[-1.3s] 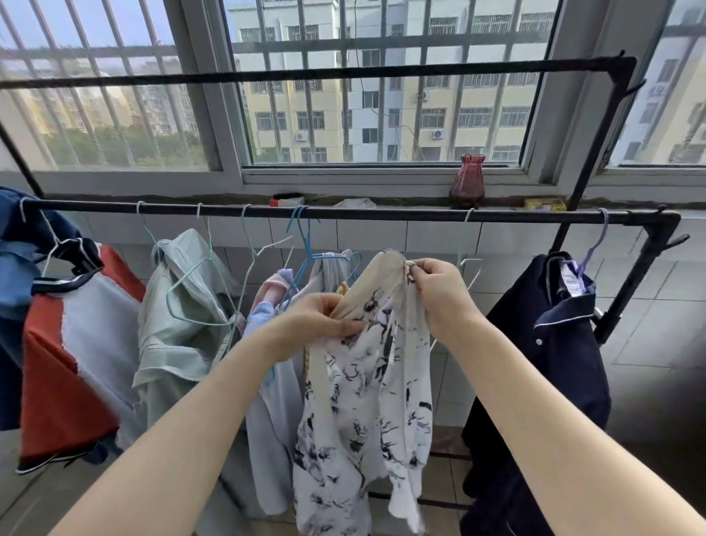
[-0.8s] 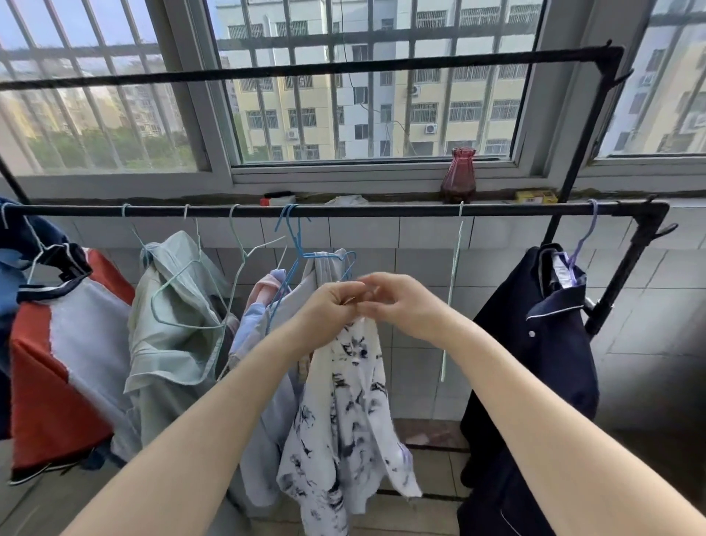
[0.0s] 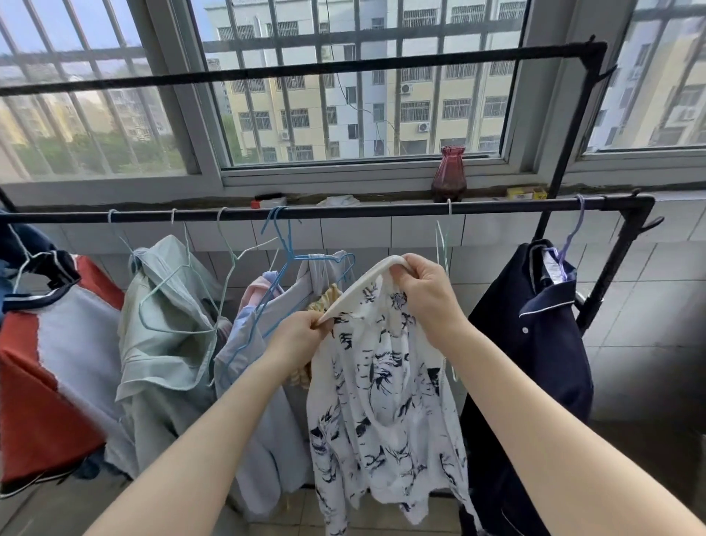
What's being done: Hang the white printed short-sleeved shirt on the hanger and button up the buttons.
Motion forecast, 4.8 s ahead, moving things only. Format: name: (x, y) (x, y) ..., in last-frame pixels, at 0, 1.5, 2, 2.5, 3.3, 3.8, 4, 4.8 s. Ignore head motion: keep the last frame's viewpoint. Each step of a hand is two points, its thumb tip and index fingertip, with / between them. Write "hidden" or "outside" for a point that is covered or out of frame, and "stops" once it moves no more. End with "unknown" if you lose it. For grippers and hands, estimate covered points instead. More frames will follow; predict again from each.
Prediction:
white floral printed shirt: (381, 398) (379, 393) (367, 400) (339, 397) (347, 415) (372, 401) (381, 399) (358, 410)
pale green wire hanger: (445, 260) (464, 308) (477, 334) (469, 361) (443, 374) (454, 364) (461, 362) (455, 375)
left hand: (330, 318)/(326, 337) (367, 265)/(372, 280) (363, 274)/(362, 289) (316, 264)/(323, 281) (360, 279)/(346, 300) (400, 292)/(396, 314) (405, 299)/(398, 313) (420, 313)/(372, 322)
right hand: (393, 265)/(396, 286) (437, 266)/(433, 272) (452, 292)/(438, 310) (437, 319)/(434, 344) (405, 322)/(405, 350) (411, 303)/(406, 331) (416, 307)/(410, 332) (394, 388)/(384, 388)

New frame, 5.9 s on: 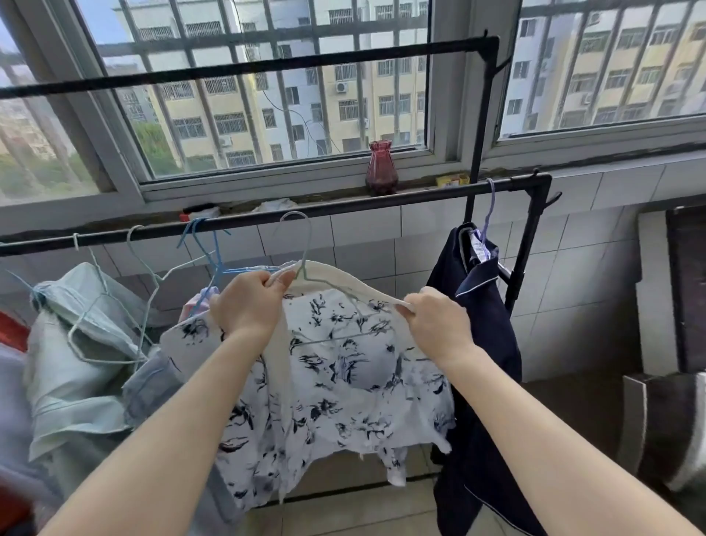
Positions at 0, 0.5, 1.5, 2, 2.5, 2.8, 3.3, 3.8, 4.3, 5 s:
white floral printed shirt: (331, 381) (355, 380) (409, 350) (429, 336) (424, 343) (397, 332) (384, 344) (404, 350) (408, 339) (401, 341)
pale green wire hanger: (314, 304) (344, 292) (397, 255) (402, 247) (389, 266) (379, 251) (377, 273) (383, 277) (384, 274) (377, 264)
left hand: (292, 263)/(276, 298) (339, 270)/(317, 291) (383, 282)/(367, 252) (335, 265)/(342, 265) (372, 250)/(372, 247) (356, 233)/(359, 242) (356, 255)/(356, 270) (359, 262)/(363, 274) (360, 260)/(363, 273) (359, 380)/(364, 383)
right hand: (398, 297)/(407, 310) (380, 288)/(388, 278) (435, 247)/(449, 268) (436, 240)/(440, 259) (422, 252)/(438, 268) (415, 239)/(420, 257) (404, 294)/(403, 282) (381, 329)/(387, 309) (355, 358)/(363, 354) (374, 351)/(365, 349)

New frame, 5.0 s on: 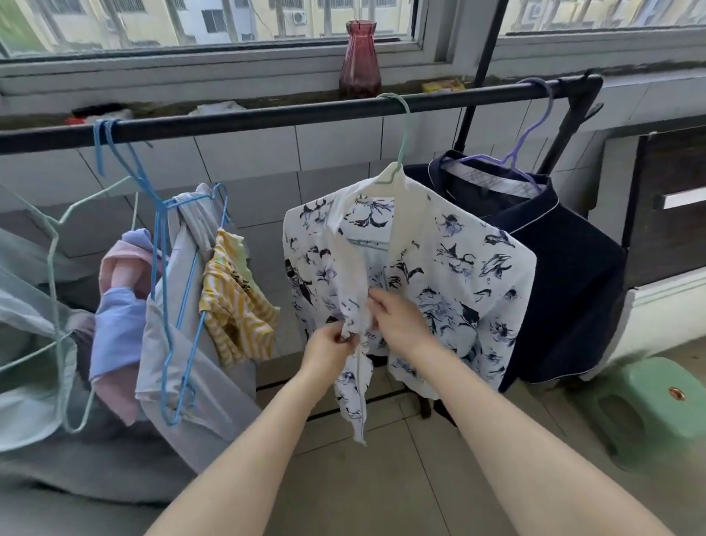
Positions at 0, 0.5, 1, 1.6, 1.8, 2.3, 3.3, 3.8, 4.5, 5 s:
white floral printed shirt: (403, 287) (382, 279) (382, 283) (404, 289) (398, 286) (393, 289) (396, 288) (394, 283) (397, 286) (401, 285)
left hand: (355, 333)/(360, 336) (340, 308)/(325, 269) (337, 338)/(364, 319) (378, 324)/(376, 340) (383, 304)/(382, 312) (404, 387)/(390, 375) (362, 329)/(371, 334) (345, 312)/(354, 331) (369, 328)/(362, 344) (384, 376)/(383, 382)
right hand: (373, 302)/(361, 299) (393, 290)/(375, 258) (386, 324)/(377, 324) (397, 346)/(396, 327) (373, 386)/(380, 373) (385, 346)/(380, 343) (373, 397)/(375, 385) (396, 402)/(388, 379) (392, 368)/(393, 368) (389, 363)/(390, 358)

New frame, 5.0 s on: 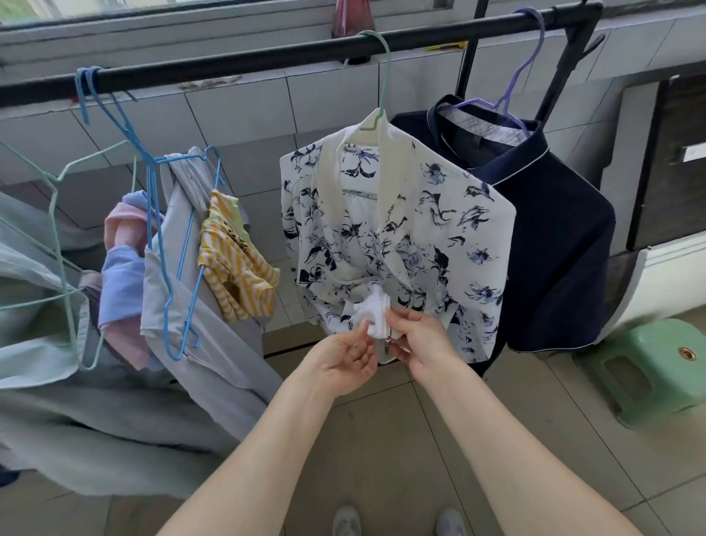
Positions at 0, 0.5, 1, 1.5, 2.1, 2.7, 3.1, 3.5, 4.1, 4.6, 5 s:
left hand: (376, 325)/(376, 331) (383, 321)/(380, 318) (387, 314)/(384, 307) (386, 309)/(382, 307) (384, 307)/(378, 311) (394, 326)/(388, 324) (390, 316)/(384, 320) (379, 319)/(374, 329) (367, 319)/(356, 330) (360, 331)/(354, 340) (349, 370)/(341, 369)
right hand: (381, 313)/(382, 309) (389, 313)/(389, 301) (398, 316)/(401, 306) (395, 323)/(399, 310) (397, 320)/(403, 309) (402, 318)/(410, 311) (396, 316)/(398, 311) (388, 319)/(391, 310) (382, 320)/(381, 326) (373, 320)/(380, 333) (383, 296)/(384, 310)

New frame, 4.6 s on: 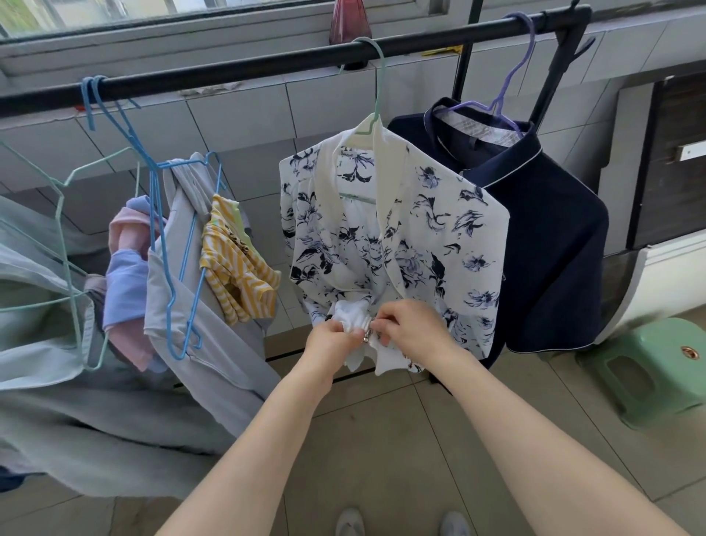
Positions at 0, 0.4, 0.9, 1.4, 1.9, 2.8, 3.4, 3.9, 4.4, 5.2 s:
white floral printed shirt: (392, 240) (392, 247) (390, 248) (391, 253) (387, 255) (381, 257) (381, 233) (391, 227) (392, 237) (382, 239)
left hand: (359, 331)/(353, 339) (349, 370)/(341, 369) (366, 347)/(350, 350) (374, 345)/(361, 336) (369, 339)/(358, 338) (358, 252)/(355, 250) (373, 124)/(370, 127) (381, 119)/(390, 111) (382, 118)/(383, 129) (330, 166)/(314, 156)
right hand: (372, 320)/(379, 332) (382, 296)/(383, 310) (373, 310)/(377, 322) (374, 280)/(372, 295) (379, 263)/(372, 265) (373, 226)/(366, 223) (429, 175)/(432, 170) (474, 146)/(466, 152) (453, 186)/(452, 186) (410, 145)/(402, 151)

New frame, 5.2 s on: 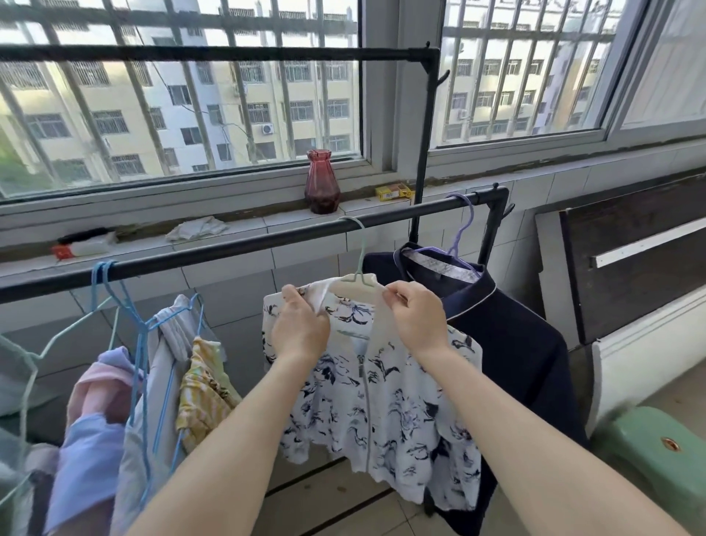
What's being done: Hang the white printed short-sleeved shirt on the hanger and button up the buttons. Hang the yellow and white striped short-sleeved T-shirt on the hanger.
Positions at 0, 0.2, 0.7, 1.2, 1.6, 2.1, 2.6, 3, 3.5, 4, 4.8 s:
white floral printed shirt: (375, 387) (378, 378) (369, 384) (381, 385) (393, 394) (381, 388) (351, 407) (363, 449) stops
pale green wire hanger: (359, 296) (359, 296) (359, 295) (360, 296) (360, 296) (372, 281) (361, 288) stops
yellow and white striped T-shirt: (206, 392) (206, 392) (206, 392) (206, 392) (206, 392) (206, 392) (206, 392) (206, 392) (209, 428) (291, 369) (260, 386)
blue wire hanger: (160, 376) (160, 376) (160, 376) (160, 376) (160, 376) (160, 376) (160, 376) (160, 376) (210, 380) (278, 329) (317, 324)
left hand: (315, 307)/(300, 298) (289, 271)/(300, 273) (336, 279)/(343, 287) (344, 277)/(344, 287) (351, 271)/(349, 283) (346, 281)/(340, 262) (333, 309)/(338, 295) (197, 363)/(215, 349) (164, 385)/(161, 367) (315, 378)/(284, 342) (193, 357)/(235, 342)
right hand: (388, 289)/(381, 293) (389, 288)/(382, 291) (397, 292)/(387, 296) (438, 319)/(438, 321) (437, 327)/(438, 333) (440, 328)/(439, 341) (381, 318)/(372, 308) (220, 386)/(213, 379) (216, 384)/(209, 394) (296, 348)/(280, 352) (339, 360)/(336, 334)

